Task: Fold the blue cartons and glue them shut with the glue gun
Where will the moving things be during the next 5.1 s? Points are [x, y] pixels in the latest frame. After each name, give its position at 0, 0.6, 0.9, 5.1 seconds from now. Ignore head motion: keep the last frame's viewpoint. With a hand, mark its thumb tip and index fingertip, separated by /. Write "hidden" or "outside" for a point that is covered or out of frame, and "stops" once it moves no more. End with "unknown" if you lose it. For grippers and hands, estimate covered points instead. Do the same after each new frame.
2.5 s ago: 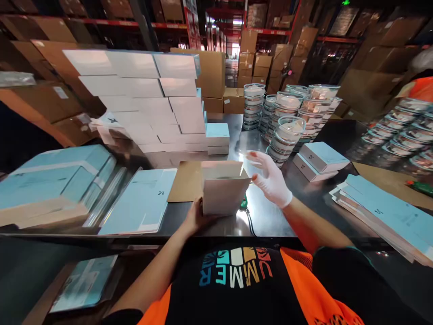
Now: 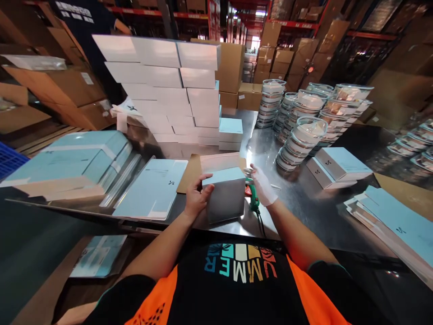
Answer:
light blue carton: [225, 192] [224, 194] [226, 195] [234, 118]
light blue carton: [153, 188] [153, 188] [153, 188] [239, 196]
left hand: [213, 183]/[211, 176] [215, 195]/[217, 187] [216, 208]/[218, 179] [218, 209]/[229, 207]

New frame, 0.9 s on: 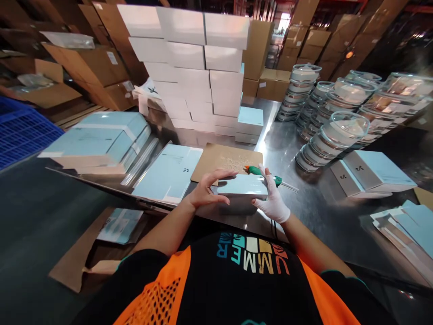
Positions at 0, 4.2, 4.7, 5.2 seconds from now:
light blue carton: [240, 190] [257, 108] stops
light blue carton: [169, 172] [257, 195] [240, 214] [248, 186]
left hand: [231, 205]/[236, 175] [234, 206]/[245, 205] [236, 219]/[256, 218] [240, 197]/[207, 154]
right hand: [248, 199]/[259, 169] [311, 190]/[302, 182] unknown

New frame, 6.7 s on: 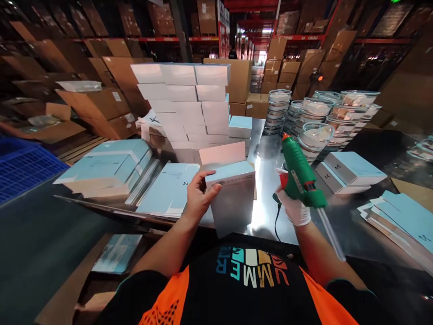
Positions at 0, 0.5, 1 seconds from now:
green glue gun: [300, 173] [265, 179] [261, 192]
light blue carton: [231, 192] [232, 182] [233, 198]
left hand: [221, 184]/[213, 174] [236, 190]/[228, 177] [217, 180]/[218, 173]
right hand: [276, 189]/[278, 178] [257, 183]/[260, 186] [262, 175]/[261, 182]

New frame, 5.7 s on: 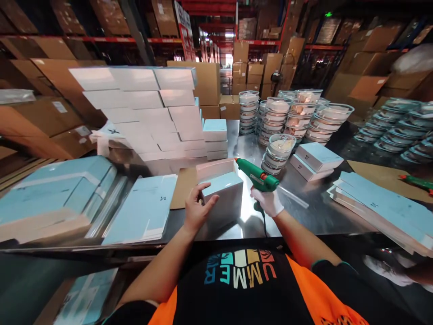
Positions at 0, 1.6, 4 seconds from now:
green glue gun: [257, 175] [240, 185] [240, 185]
light blue carton: [221, 194] [217, 203] [213, 118]
light blue carton: [143, 209] [143, 209] [230, 196]
left hand: [217, 193]/[210, 185] [210, 212]/[212, 202] [216, 195]/[200, 171]
right hand: [248, 186]/[251, 192] [228, 216]/[227, 184] [243, 199]/[222, 183]

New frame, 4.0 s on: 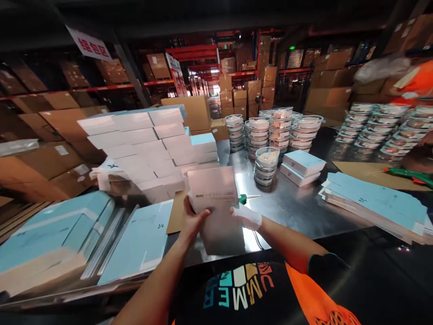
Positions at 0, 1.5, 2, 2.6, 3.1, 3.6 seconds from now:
green glue gun: [242, 199] [255, 173] [242, 184] [219, 206] stops
light blue carton: [216, 208] [199, 210] [204, 208] [205, 212] [204, 210] [202, 213]
left hand: [208, 210]/[192, 190] [189, 206]/[184, 198] [210, 206]/[200, 198] [191, 203]/[190, 196] [200, 215]/[181, 191] [200, 215]/[200, 204]
right hand: [228, 208]/[212, 198] [250, 194]/[251, 183] unknown

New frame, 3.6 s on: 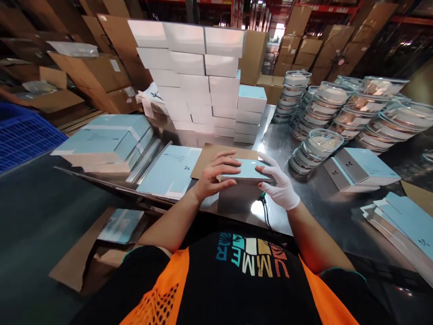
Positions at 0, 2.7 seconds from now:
round lidded glass container: [324, 143] [258, 180]
right hand: [258, 183]/[257, 170] [277, 167]/[272, 165]

